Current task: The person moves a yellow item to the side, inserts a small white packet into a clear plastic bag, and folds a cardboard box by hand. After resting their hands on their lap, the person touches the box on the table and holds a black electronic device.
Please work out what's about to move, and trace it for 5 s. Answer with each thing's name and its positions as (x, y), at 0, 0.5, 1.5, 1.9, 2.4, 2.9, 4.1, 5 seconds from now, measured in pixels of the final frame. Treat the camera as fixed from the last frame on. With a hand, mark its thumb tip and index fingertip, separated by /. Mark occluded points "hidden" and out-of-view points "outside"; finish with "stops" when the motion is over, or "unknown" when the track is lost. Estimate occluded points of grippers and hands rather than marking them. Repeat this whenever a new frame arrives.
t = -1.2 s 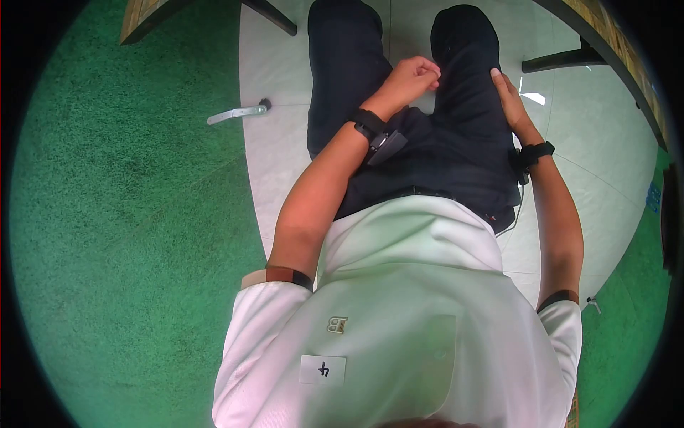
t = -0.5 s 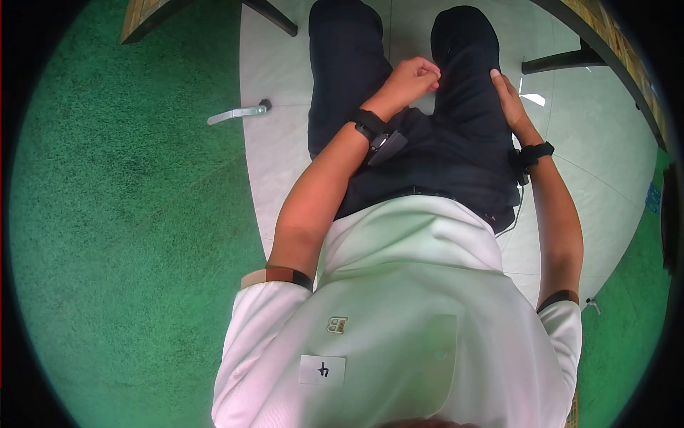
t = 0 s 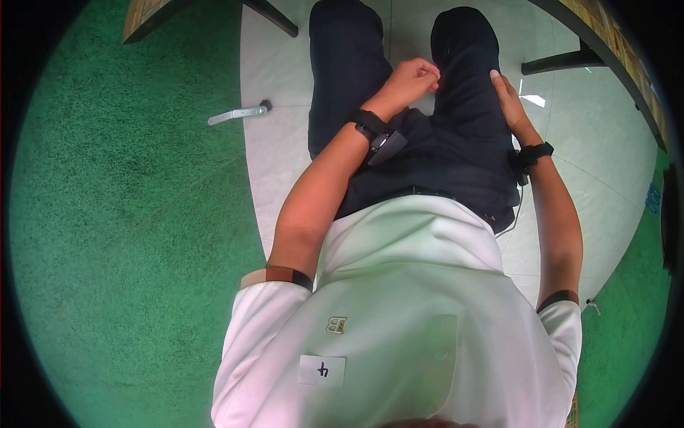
right hand: (494, 70)/(488, 74) (494, 71)/(488, 74) (545, 77)/(553, 63) unknown

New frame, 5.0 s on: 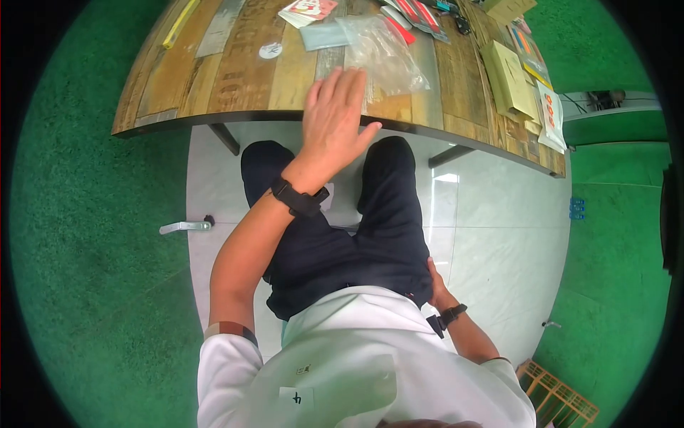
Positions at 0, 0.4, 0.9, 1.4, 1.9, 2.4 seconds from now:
right hand: (429, 257)/(410, 262) (427, 264)/(424, 261) (428, 285)/(432, 277) (436, 283)/(428, 282) (417, 277)/(414, 269) (409, 271)/(407, 258)

